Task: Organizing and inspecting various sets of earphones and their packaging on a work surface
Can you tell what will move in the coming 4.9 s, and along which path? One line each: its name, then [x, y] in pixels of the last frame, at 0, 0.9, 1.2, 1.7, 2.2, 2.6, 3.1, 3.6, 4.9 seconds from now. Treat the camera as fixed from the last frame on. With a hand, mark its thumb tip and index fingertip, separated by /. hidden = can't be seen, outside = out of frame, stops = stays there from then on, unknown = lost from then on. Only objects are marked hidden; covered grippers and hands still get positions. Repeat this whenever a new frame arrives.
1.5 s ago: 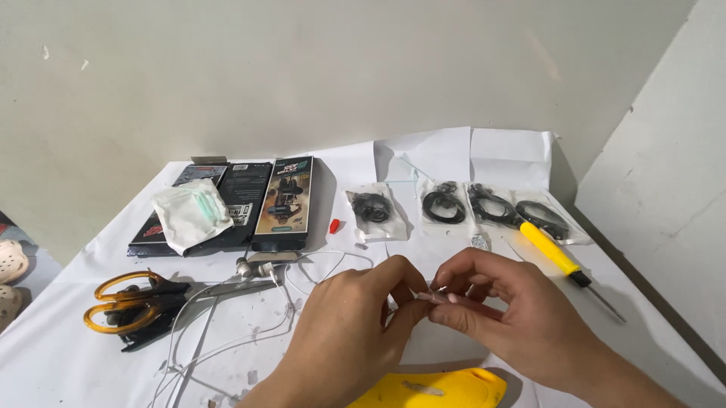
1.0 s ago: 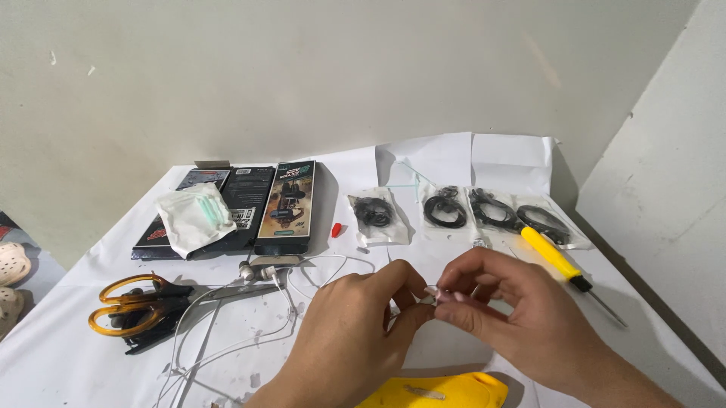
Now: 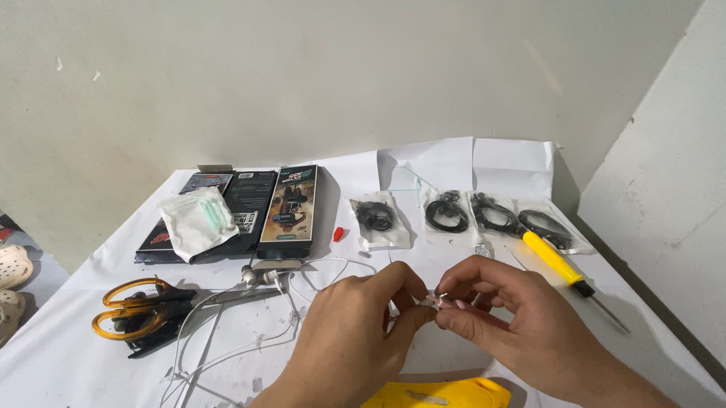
white wired earphones: [295, 316] [293, 317] [294, 316] [295, 317] [295, 317] [294, 315] [340, 299] [333, 278] [364, 286]
slim pink utility knife: [481, 314] [482, 313] [481, 317] [481, 317] [481, 313] [490, 298] [494, 290] [499, 279] hidden
left hand: [425, 313]/[416, 301] [424, 314]/[416, 308] [422, 317]/[419, 305] [419, 301]/[422, 303] [414, 305]/[426, 301] [419, 299]/[431, 287] [298, 208]/[318, 207] [246, 281]/[266, 282] [336, 272]/[337, 257]
right hand: [437, 316]/[440, 301] [439, 317]/[447, 303] [436, 320]/[443, 302] [435, 323]/[445, 302] [436, 316]/[442, 302] [448, 300]/[450, 291] [453, 290]/[459, 288] [473, 283]/[471, 272] [464, 285]/[463, 270]

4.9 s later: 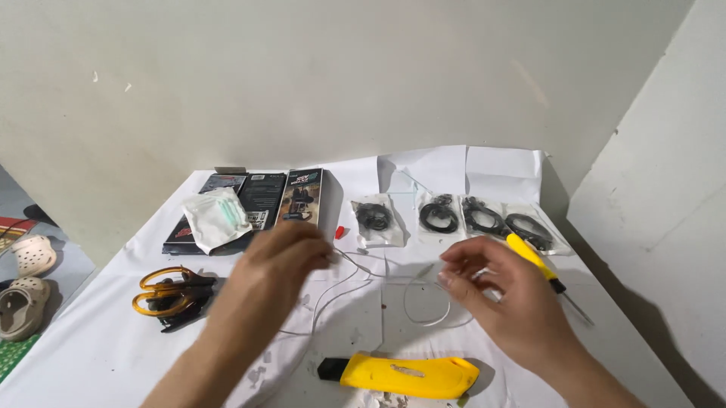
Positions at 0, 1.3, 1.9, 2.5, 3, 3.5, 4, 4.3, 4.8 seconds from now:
white wired earphones: [357, 278] [434, 287] [436, 294] [430, 310] [428, 289] [427, 292] [456, 309] [471, 318] [488, 305]
left hand: [334, 265]/[335, 253] [431, 287]/[427, 242] [431, 282]/[429, 272] [428, 299]/[426, 286] [430, 279]/[417, 260] [430, 279]/[420, 264] [470, 349]/[446, 266] [469, 349]/[479, 301] [439, 313]/[451, 325]
right hand: [443, 279]/[444, 266] [441, 282]/[448, 267] [437, 290]/[443, 301] [436, 299]/[424, 307] [443, 296]/[430, 309] [435, 295]/[419, 318] [509, 238]/[494, 258] [528, 230]/[521, 239] [595, 242]/[586, 247]

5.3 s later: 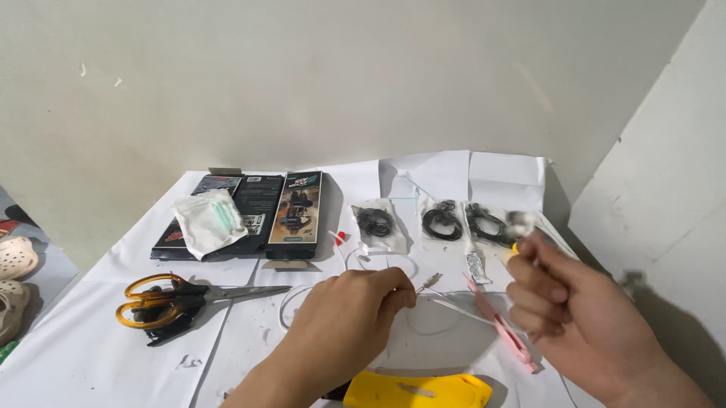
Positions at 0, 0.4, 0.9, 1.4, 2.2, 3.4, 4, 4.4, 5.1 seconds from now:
white wired earphones: [459, 306] [460, 326] [477, 297] [460, 290] [426, 333] [464, 279] [476, 281] [480, 279] [495, 289]
left hand: [397, 292]/[406, 304] [447, 301]/[447, 308] [445, 302]/[456, 306] [443, 310]/[437, 316] [422, 292]/[428, 295] [449, 313]/[458, 319] [454, 315]/[466, 304] [450, 300]/[463, 288] [451, 341]/[441, 327]
right hand: [536, 239]/[531, 254] [472, 323]/[462, 351] [506, 295]/[487, 316] [487, 276]/[461, 284] [434, 363]/[425, 383] [480, 278]/[467, 310] [494, 264]/[469, 266] [504, 256]/[474, 270] [511, 252]/[491, 258]

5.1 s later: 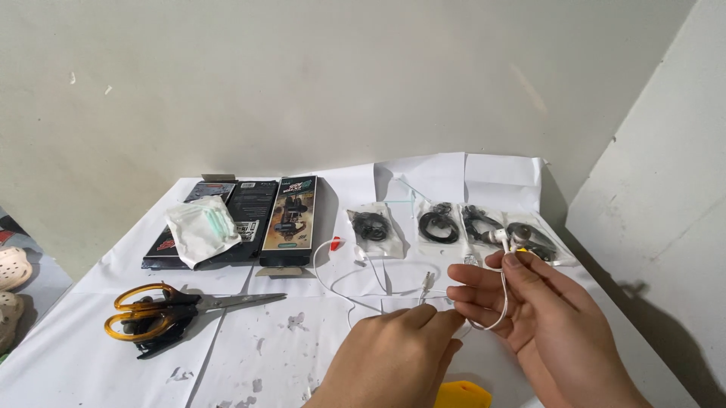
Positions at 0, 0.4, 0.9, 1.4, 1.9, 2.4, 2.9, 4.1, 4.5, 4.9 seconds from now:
white wired earphones: [493, 295] [489, 292] [451, 308] [456, 302] [455, 301] [475, 284] [459, 277] [459, 292] [465, 298] [470, 293]
left hand: [449, 348]/[439, 334] [503, 388]/[493, 401] [416, 285]/[425, 288] [405, 278]/[410, 277] [398, 271]/[404, 272] [431, 312]/[434, 316] [453, 332]/[471, 328] [439, 295]/[446, 317] [439, 303]/[450, 327] [445, 306]/[441, 333]
right hand: [509, 256]/[489, 263] [505, 259]/[491, 270] [457, 299]/[435, 303] [470, 298]/[446, 296] [467, 302]/[436, 305] [499, 274]/[475, 250] [474, 293]/[444, 257] [481, 289]/[451, 251] [482, 295]/[443, 273] [486, 283]/[463, 261]

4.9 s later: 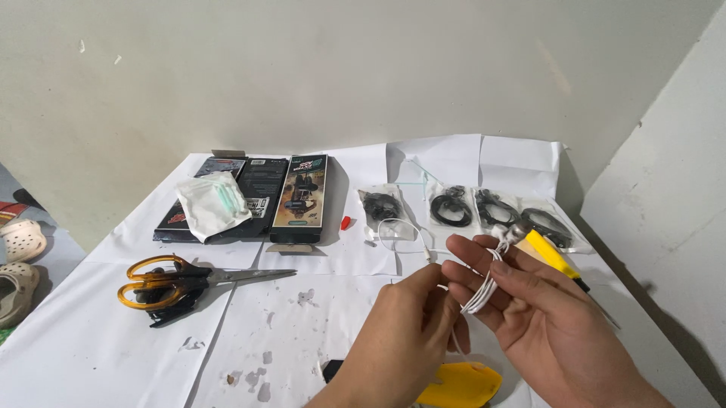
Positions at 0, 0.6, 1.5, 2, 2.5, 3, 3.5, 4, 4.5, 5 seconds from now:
white wired earphones: [485, 278] [489, 262] [463, 288] [478, 286] [519, 240] [459, 276] [472, 284] [501, 240] [465, 292] [509, 243]
left hand: [459, 290]/[454, 317] [487, 324]/[489, 337] [453, 284]/[449, 283] [446, 282]/[465, 290] [479, 321]/[479, 323] [442, 289]/[438, 314] [440, 283]/[462, 285] [478, 311]/[473, 317] [441, 271]/[435, 278] [469, 310]/[466, 309]
right hand: [502, 268]/[478, 245] [481, 270]/[454, 259] [467, 292]/[454, 303] [488, 278]/[463, 245] [545, 257]/[522, 207] [461, 297]/[454, 290] [495, 277]/[466, 237] [508, 262]/[506, 213] [476, 295]/[441, 260] [512, 216]/[476, 168]

